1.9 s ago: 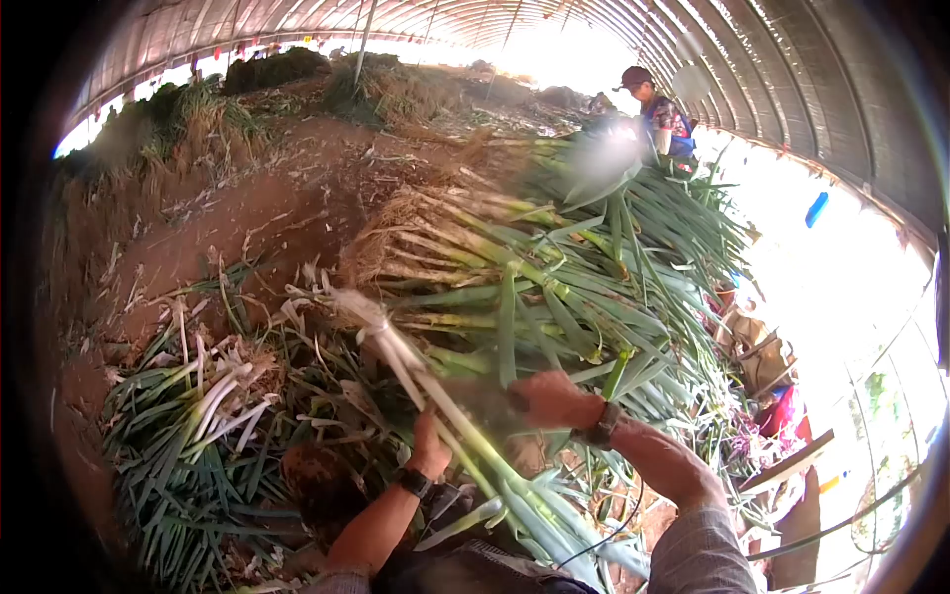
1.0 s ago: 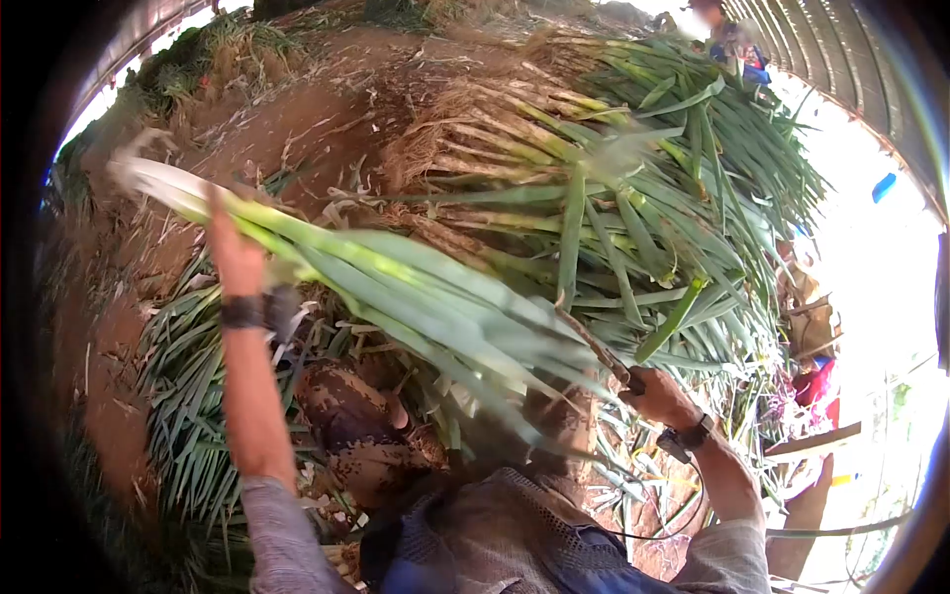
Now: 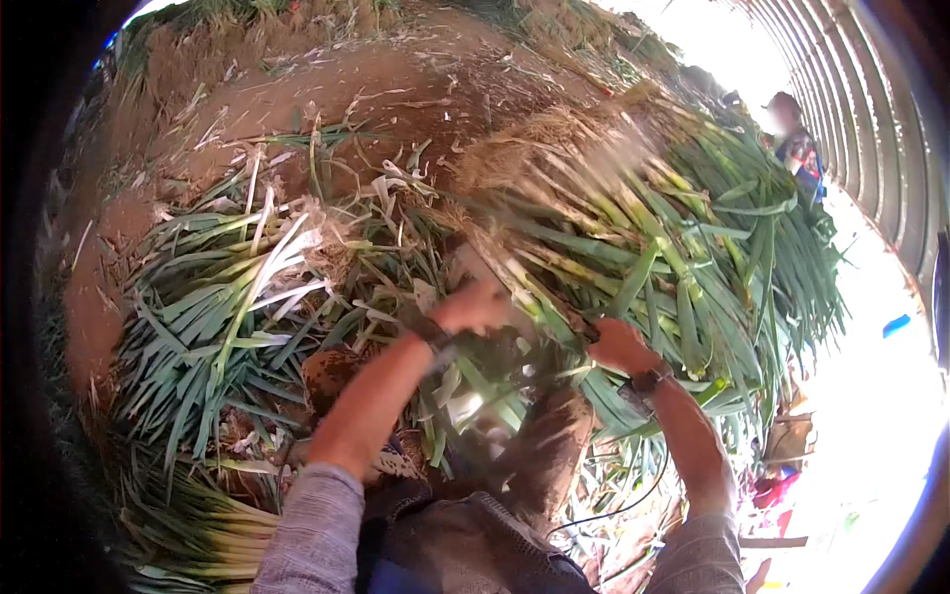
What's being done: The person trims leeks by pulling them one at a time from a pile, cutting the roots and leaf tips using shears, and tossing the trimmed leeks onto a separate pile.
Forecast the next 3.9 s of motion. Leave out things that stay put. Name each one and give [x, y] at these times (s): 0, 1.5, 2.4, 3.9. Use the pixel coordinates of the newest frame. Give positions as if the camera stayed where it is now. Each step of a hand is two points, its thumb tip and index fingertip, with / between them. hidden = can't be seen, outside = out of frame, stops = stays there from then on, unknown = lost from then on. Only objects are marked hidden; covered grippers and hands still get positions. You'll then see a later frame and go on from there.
long trimming tool with dark handle: [572, 319] [619, 349] [594, 391] [561, 328]
pair of thick leeks: [534, 304] [549, 299] [534, 339] [525, 347]
left hand: [514, 297]/[508, 302] [536, 274]/[540, 285] [500, 303]/[526, 311] [482, 278]/[509, 311]
right hand: [589, 341]/[595, 331] [635, 376]/[642, 366] [608, 415]/[616, 406] [572, 350]/[575, 335]

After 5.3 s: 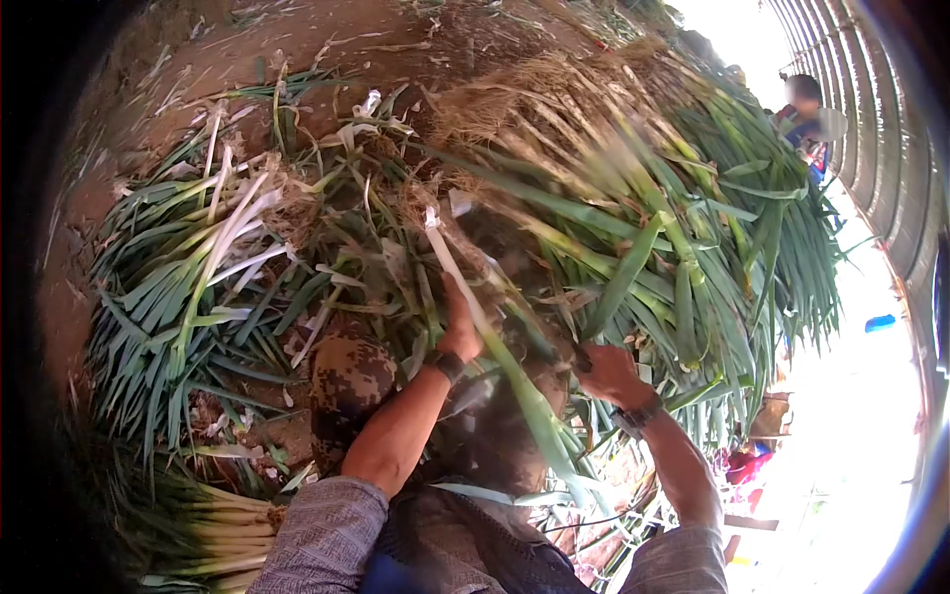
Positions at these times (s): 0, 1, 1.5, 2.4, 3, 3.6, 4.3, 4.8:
long trimming tool with dark handle: [558, 340] [518, 289] [522, 276] [616, 347] [591, 315] [614, 418] [582, 363] [566, 371]
pair of thick leeks: [502, 349] [500, 341] [503, 336] [523, 326] [516, 330] [431, 239] [357, 154] [153, 77]
left hand: [440, 270]/[489, 283] [476, 272]/[493, 283] [467, 264]/[497, 275] [507, 244]/[528, 254] [508, 281]/[514, 266] [397, 133]/[422, 157] outside unknown
right hand: [578, 362]/[584, 353] [533, 306]/[540, 292] [541, 293]/[541, 284] [633, 381]/[643, 366] [603, 335]/[613, 318] [629, 451]/[635, 444] [603, 394]/[612, 374] [584, 405]/[586, 395]

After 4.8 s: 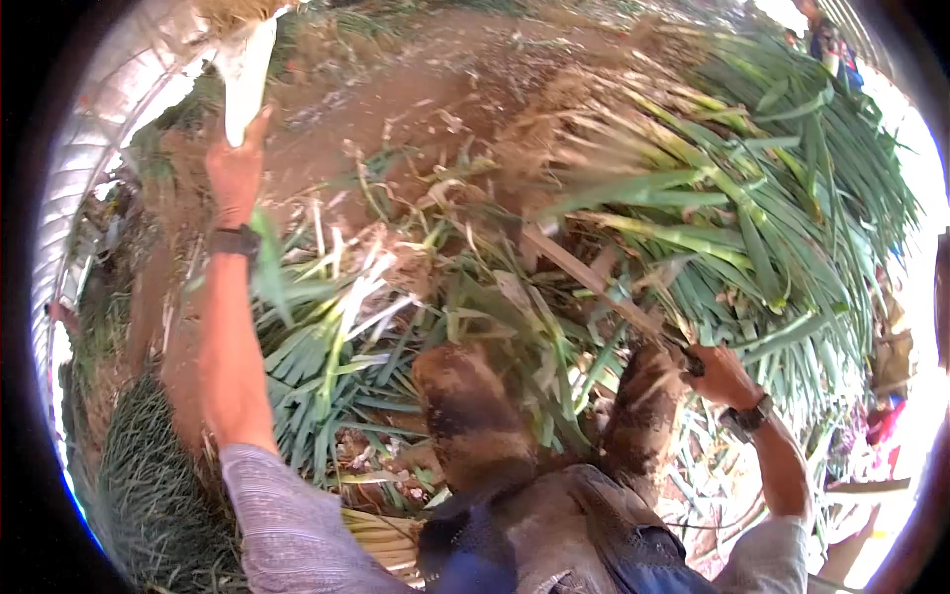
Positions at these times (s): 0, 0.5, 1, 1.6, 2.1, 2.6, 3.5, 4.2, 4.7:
long trimming tool with dark handle: [663, 339] [674, 347] [700, 368] hidden hidden hidden [697, 380] [697, 358] [682, 334]
pair of thick leeks: [249, 186] [346, 298] stops
handful of loose leaf scraps: [512, 327] [512, 327] [534, 336] [466, 175] [433, 141] stops
left hand: [262, 106]/[250, 112] [498, 253]/[474, 243] [542, 351]/[502, 363] [454, 139]/[424, 148] [461, 280]/[424, 293] [502, 264]/[476, 265] [576, 445]/[571, 452] [556, 412]/[545, 419] [497, 313]/[488, 293]
right hand: [685, 367]/[687, 358] [691, 373]/[694, 372] [708, 405]/[712, 393] [693, 386]/[696, 374] [691, 399]/[694, 386] [685, 368]/[686, 356] [690, 406]/[703, 388] [690, 376]/[701, 357] [687, 379]/[698, 350]

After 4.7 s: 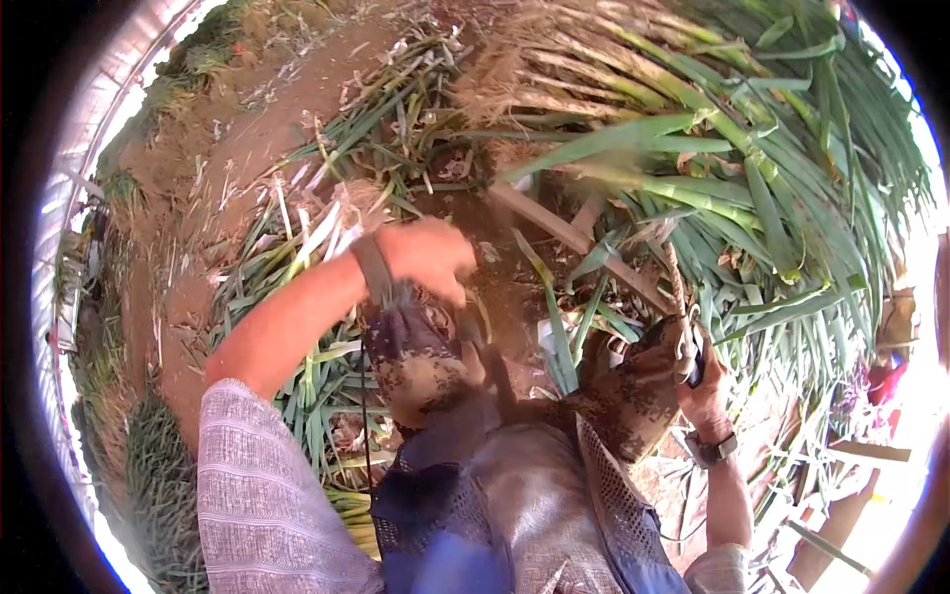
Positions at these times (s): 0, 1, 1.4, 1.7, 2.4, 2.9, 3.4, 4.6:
long trimming tool with dark handle: [680, 304] [706, 276] [727, 288] [699, 288] [644, 273] [628, 265] [619, 251] [635, 274]
slender leek with long leaves: [646, 186] [646, 186] [658, 188] [546, 208] [574, 202] [556, 178] [571, 160] [578, 185]
left hand: [461, 298]/[451, 273] [603, 205]/[604, 215] [599, 153]/[611, 159] [487, 151]/[500, 153] [572, 168]/[567, 174] [546, 134]/[534, 142] [539, 131]/[559, 138] [555, 132]/[538, 132]
right hand: [686, 357]/[698, 323] [715, 315]/[727, 307] [738, 334]/[750, 333] [715, 344]/[730, 341] [656, 301]/[667, 284] [636, 295]/[647, 275] [633, 278]/[643, 265] [654, 299]/[660, 283]

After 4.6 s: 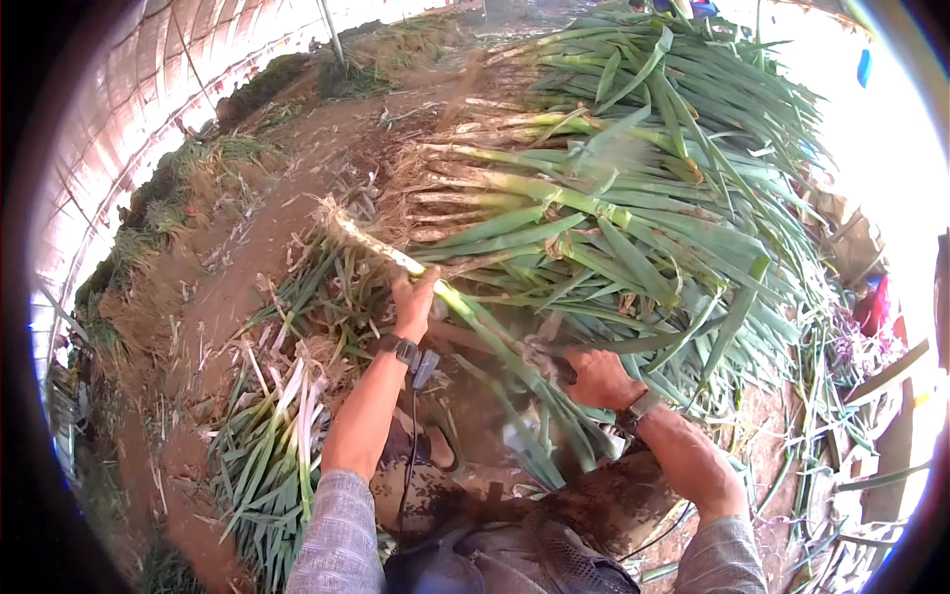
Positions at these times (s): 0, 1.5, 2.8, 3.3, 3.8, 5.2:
long trimming tool with dark handle: [537, 358] [502, 311] [541, 333] [573, 268] [591, 256] [546, 334]
slender leek with long leaves: [457, 304] [465, 321] [316, 293] [282, 405] stops
slender leek with bushy roots: hidden hidden hidden hidden [545, 177] [483, 302]
left hand: [439, 264]/[429, 267] [431, 268]/[455, 277] [250, 201]/[288, 215] [331, 280]/[325, 275] [543, 171]/[531, 147] [464, 277]/[466, 279]
right hand: [560, 373]/[564, 357] [529, 326]/[535, 307] [546, 355]/[561, 328] [570, 317]/[575, 318] [579, 313]/[584, 314] [559, 355]/[567, 339]

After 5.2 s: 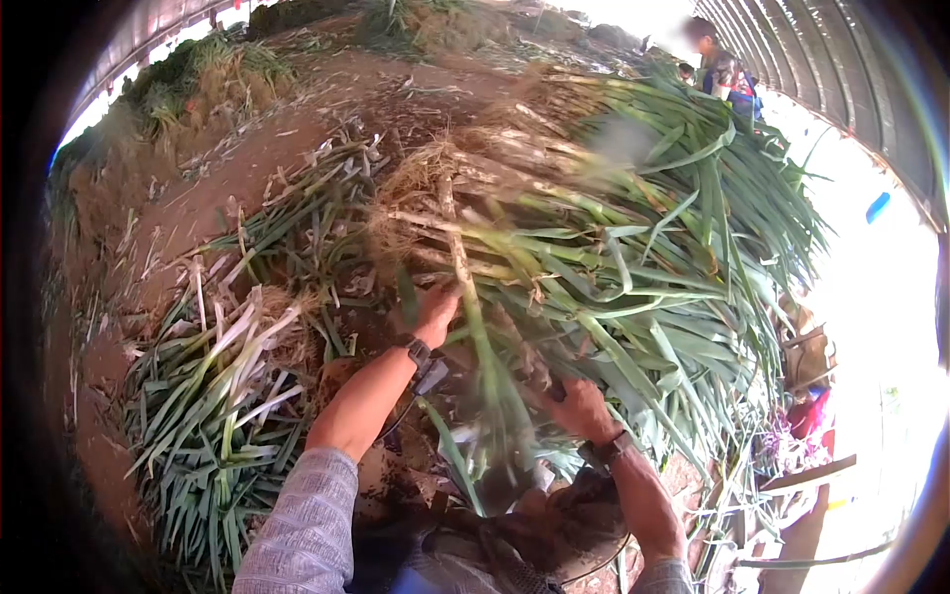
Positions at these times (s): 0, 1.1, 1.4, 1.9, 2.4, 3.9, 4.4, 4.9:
long trimming tool with dark handle: [533, 365] [512, 392] [513, 398] [498, 375] [485, 322] [486, 375] [488, 375] [517, 348]
slender leek with bushy roots: [472, 312] [441, 340] [445, 345] [444, 353] [440, 335] [425, 403] [421, 406] [368, 341]
left hand: [463, 281]/[461, 284] [432, 306]/[441, 310] [448, 313]/[448, 318] [437, 326]/[441, 333] [431, 273]/[430, 275] [425, 341]/[430, 378] [429, 351]/[424, 379] [309, 238]/[351, 263]
right hand: [541, 389]/[550, 375] [524, 410]/[528, 385] [526, 421]/[529, 397] [510, 398]/[516, 378] [486, 346]/[499, 323] [509, 403]/[516, 384] [511, 405]/[518, 386] [514, 381]/[522, 358]

